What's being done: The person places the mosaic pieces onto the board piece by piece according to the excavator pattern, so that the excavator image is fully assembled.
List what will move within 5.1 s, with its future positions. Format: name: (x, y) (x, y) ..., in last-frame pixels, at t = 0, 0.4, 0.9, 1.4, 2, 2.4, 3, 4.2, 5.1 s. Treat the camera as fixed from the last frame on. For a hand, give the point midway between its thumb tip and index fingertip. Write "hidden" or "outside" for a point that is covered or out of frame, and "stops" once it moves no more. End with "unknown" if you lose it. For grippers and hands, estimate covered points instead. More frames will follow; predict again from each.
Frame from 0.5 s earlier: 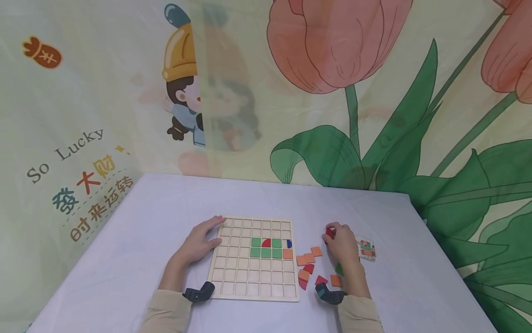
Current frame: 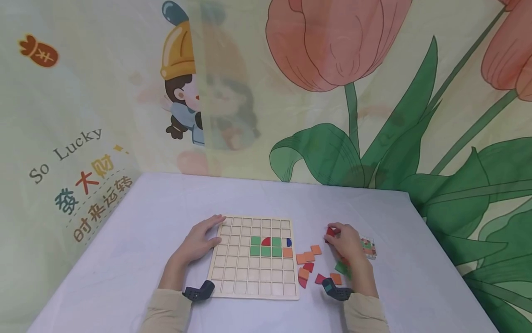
red quarter-circle tile: (332, 230) (330, 236) (331, 233) (331, 230) (319, 228) (267, 242) (257, 257) (254, 262) (255, 262)
right hand: (327, 233) (320, 243) (312, 250) (326, 233) (312, 226) (268, 244) (253, 258) (253, 265) (259, 257)

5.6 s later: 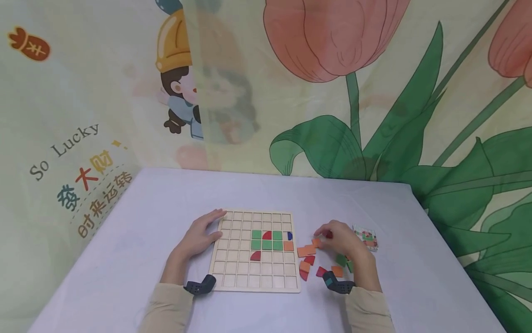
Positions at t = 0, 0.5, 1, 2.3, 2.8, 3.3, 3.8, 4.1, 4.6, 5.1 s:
orange square tile: (317, 243) (317, 241) (296, 235) (267, 256) stops
orange square tile: (309, 250) (309, 250) (309, 250) hidden (311, 247) (309, 238) (281, 251) (278, 256) stops
right hand: (314, 241) (315, 243) (295, 237) (285, 249) (311, 247) (309, 240) (283, 250) (278, 255) (279, 255) (330, 235)

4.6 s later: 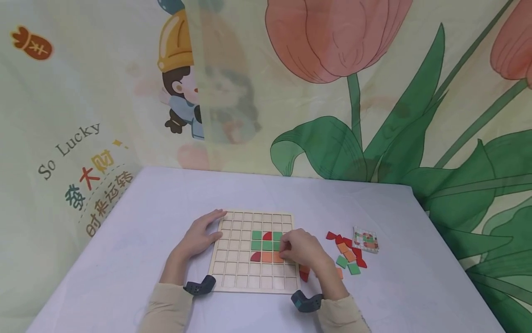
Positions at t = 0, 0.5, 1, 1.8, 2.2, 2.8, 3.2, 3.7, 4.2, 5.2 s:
red quarter-circle tile: (331, 235) (331, 236) (332, 232) (325, 229) (319, 231) (296, 246) (289, 251) (289, 254) stops
orange square tile: (305, 268) (305, 268) (305, 268) (305, 268) (305, 268) (305, 268) (305, 268) (305, 268) (305, 268) (315, 261)
right hand: (279, 256) (331, 236) (326, 237) (320, 233) (314, 234) (290, 250) (287, 257) (287, 259) (288, 258) (311, 261)

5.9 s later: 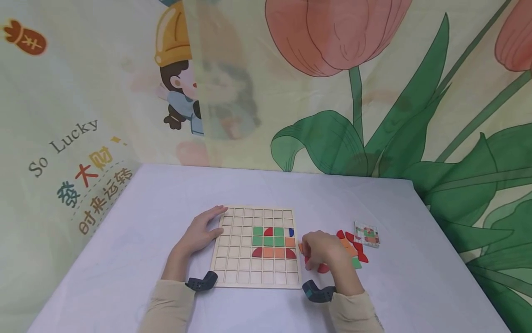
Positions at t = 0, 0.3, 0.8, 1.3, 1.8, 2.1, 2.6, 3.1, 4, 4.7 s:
red quarter-circle tile: (307, 260) (308, 255) (310, 248) (314, 240) (313, 243) (312, 238) (306, 237) (295, 254) (290, 265) (291, 264)
orange square tile: (303, 248) (304, 244) (306, 236) (305, 232) stops
right hand: (305, 263) (301, 259) (306, 252) (308, 247) (310, 246) (308, 241) (301, 240) (297, 252) (294, 262) (309, 236)

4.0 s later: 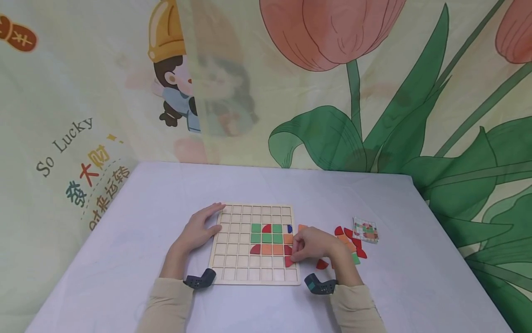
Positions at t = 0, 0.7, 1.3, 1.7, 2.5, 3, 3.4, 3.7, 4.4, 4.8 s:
orange square tile: (303, 228) (303, 228) (303, 229) (304, 229) (279, 251) (278, 260) stops
right hand: (292, 259) (308, 233) (301, 232) (302, 231) (280, 248) (279, 258) (278, 258) (287, 244) (313, 232) (311, 230)

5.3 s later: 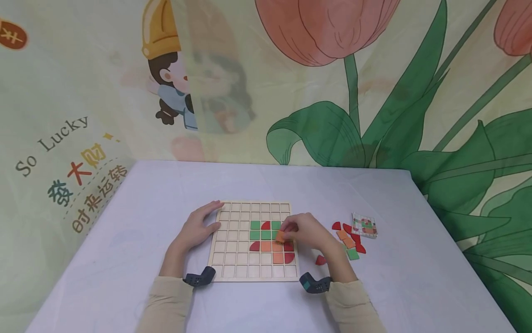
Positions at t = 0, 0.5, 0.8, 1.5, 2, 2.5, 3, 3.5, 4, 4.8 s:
orange square tile: (281, 237) (267, 256) (266, 257) (266, 258) (266, 258) (266, 258) (266, 258) (266, 258) (266, 258) hidden
red quarter-circle tile: (318, 240) (318, 240) (318, 240) (318, 239) (318, 238) (313, 231) (320, 222) (306, 220) (288, 221) (254, 251)
right hand: (280, 237) (267, 255) (265, 259) (279, 244) (315, 240) (310, 235) (312, 226) (300, 224) (279, 226) (251, 253)

